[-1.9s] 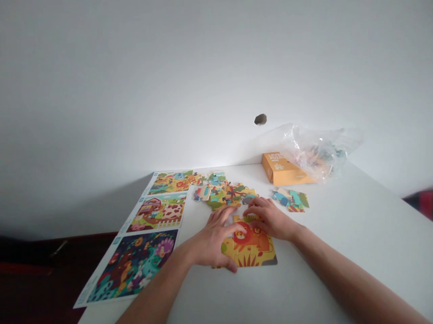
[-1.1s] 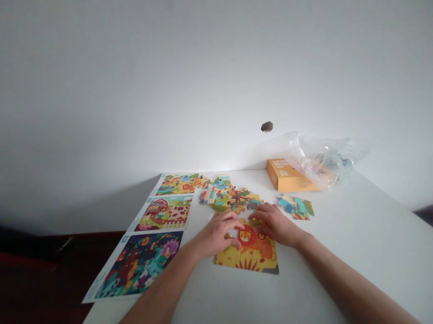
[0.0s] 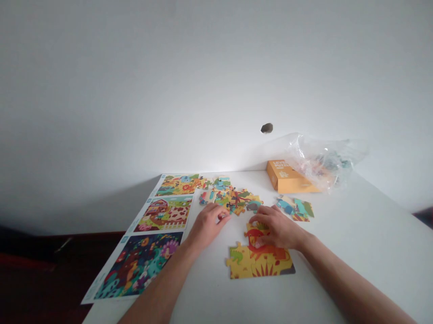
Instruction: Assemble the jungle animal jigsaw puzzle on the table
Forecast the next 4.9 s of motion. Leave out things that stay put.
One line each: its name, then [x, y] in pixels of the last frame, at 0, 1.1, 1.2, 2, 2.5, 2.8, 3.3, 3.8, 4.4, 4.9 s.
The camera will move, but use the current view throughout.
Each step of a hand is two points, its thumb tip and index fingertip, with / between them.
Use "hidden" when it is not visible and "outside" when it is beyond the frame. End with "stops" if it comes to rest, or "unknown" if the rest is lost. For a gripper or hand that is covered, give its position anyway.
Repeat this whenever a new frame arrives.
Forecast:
assembled lion puzzle section: [264, 256] [268, 254] [269, 252] [269, 250] [269, 245] stops
green and yellow crocodile puzzle piece: [223, 207] [229, 213] [230, 221] [226, 227] [225, 223] [227, 238] [229, 251] stops
left hand: [229, 218]/[228, 217] [231, 225]/[225, 205] [233, 235]/[229, 211] [229, 231]/[234, 215] [227, 222]/[232, 207] [231, 230]/[235, 226] [239, 274]/[243, 239] [238, 271]/[237, 252] [239, 267]/[234, 255] [237, 264]/[230, 255]
right hand: [255, 244]/[251, 226] [260, 240]/[255, 222] [260, 239]/[256, 221] [260, 237]/[256, 218] [263, 217]/[258, 216] [261, 216]/[258, 216] [259, 219]/[258, 218] stops

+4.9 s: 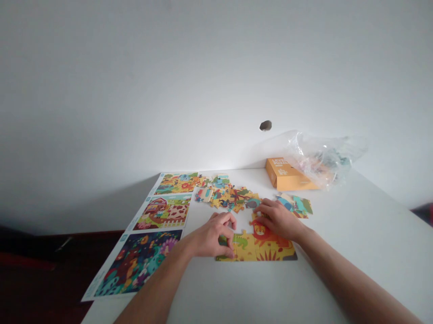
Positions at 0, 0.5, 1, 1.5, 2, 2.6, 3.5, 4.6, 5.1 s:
assembled lion puzzle section: [267, 241] [267, 241] [267, 241] [267, 241] [267, 241] [267, 241] [263, 250] [267, 247] [267, 247]
green and yellow crocodile puzzle piece: [226, 248] [226, 248] [226, 248] [227, 248] [227, 249] [226, 246] [223, 261] [226, 253] [226, 253]
pink, cream and teal striped puzzle pieces: [204, 193] [204, 193] [204, 193] [204, 193] [204, 193] [204, 193] [204, 193] [207, 196] [213, 198]
left hand: [236, 260]/[229, 252] [236, 259]/[228, 252] [233, 259]/[226, 251] [228, 251]/[220, 248] [236, 253]/[234, 238] [235, 228]/[230, 228] [240, 263]/[249, 236] [216, 206]/[214, 195] [215, 204]/[215, 197]
right hand: [258, 217]/[255, 215] [259, 216]/[255, 215] [259, 216]/[256, 215] [259, 216]/[255, 214] [259, 216]/[255, 214] [260, 214]/[255, 214] [258, 220]/[252, 218] [256, 230]/[252, 223] [256, 230]/[252, 223]

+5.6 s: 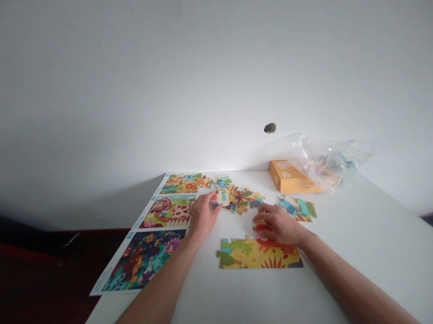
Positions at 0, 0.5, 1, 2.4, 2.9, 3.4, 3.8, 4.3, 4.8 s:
pink, cream and teal striped puzzle pieces: [221, 198] [222, 199] [220, 196] [242, 215] [255, 204] [250, 209] [251, 210] [252, 210] [265, 198]
yellow puzzle piece with red patch: hidden hidden hidden [242, 233] [245, 224] [245, 227] [245, 226] [247, 228] [245, 222]
left hand: [217, 205]/[215, 193] [225, 209]/[220, 193] [217, 204]/[217, 191] [246, 223]/[245, 216] [241, 216]/[237, 211] [239, 210]/[232, 208] [239, 209]/[234, 208] [248, 228]/[247, 218] [244, 222]/[245, 211]
right hand: [258, 232]/[255, 225] [261, 215]/[256, 206] [258, 216]/[254, 208] [254, 215]/[262, 220] [264, 205]/[270, 214] [258, 209]/[262, 214] [260, 208]/[261, 210] [261, 206]/[263, 206] [272, 197]/[272, 198]

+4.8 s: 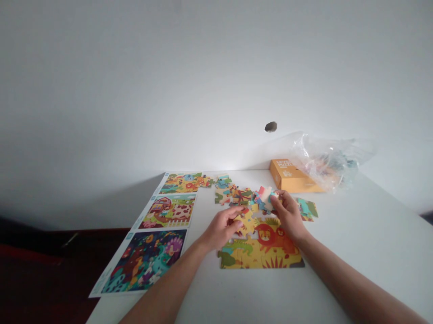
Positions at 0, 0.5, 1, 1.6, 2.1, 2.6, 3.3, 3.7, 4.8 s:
pink, cream and teal striped puzzle pieces: [266, 198] [260, 207] [264, 199] [262, 199] stops
yellow puzzle piece with red patch: [246, 221] [236, 204] [230, 201] [221, 239] [219, 251] [218, 252] [215, 210] [223, 207] [210, 195]
left hand: [245, 222]/[245, 210] [236, 208]/[230, 199] [227, 201]/[223, 195] [231, 224]/[233, 225] [234, 242]/[235, 237] [231, 241]/[228, 236] [213, 203]/[215, 195] [216, 213]/[228, 199] [215, 202]/[216, 194]
right hand: [273, 197]/[273, 198] [267, 203]/[266, 201] [271, 195]/[272, 190] [259, 231]/[254, 226] [259, 241]/[253, 231] [261, 239]/[254, 231] [266, 209]/[261, 210] [264, 213]/[259, 213] [270, 203]/[267, 198]

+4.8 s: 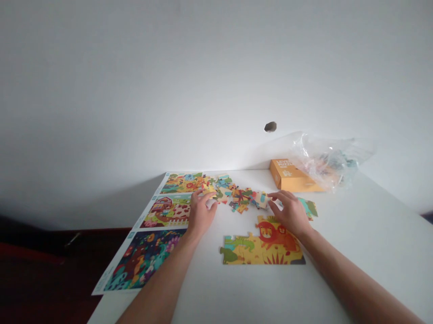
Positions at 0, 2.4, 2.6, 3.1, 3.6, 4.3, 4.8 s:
yellow puzzle piece with red patch: [210, 194] [219, 203] stops
green and teal puzzle piece: [309, 208] [309, 208] [309, 208] [309, 208] [309, 208] [310, 201] [280, 190]

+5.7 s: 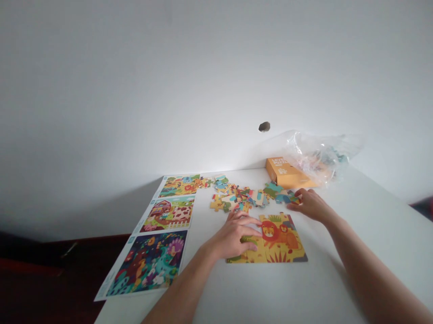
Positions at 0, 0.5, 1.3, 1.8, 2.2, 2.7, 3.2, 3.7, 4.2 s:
green and yellow crocodile puzzle piece: [235, 257] [235, 257] [235, 257] [235, 257] [243, 253] [248, 247] stops
blue corner puzzle piece with red and yellow pattern: [289, 198] [290, 197] [291, 196] [248, 222] [233, 236] [231, 251] stops
left hand: [259, 252]/[264, 239] [256, 234]/[260, 227] [242, 209]/[243, 208] [250, 225]/[250, 211] [239, 226]/[238, 224] [239, 248]/[239, 232] [239, 251]/[237, 238] [239, 251]/[238, 237] [237, 260]/[237, 236]
right hand: [290, 205]/[296, 198] [291, 205]/[298, 204] [295, 192]/[299, 189] [254, 228]/[251, 214] [261, 242]/[255, 222] [274, 200]/[277, 207] [271, 210]/[277, 216] stops

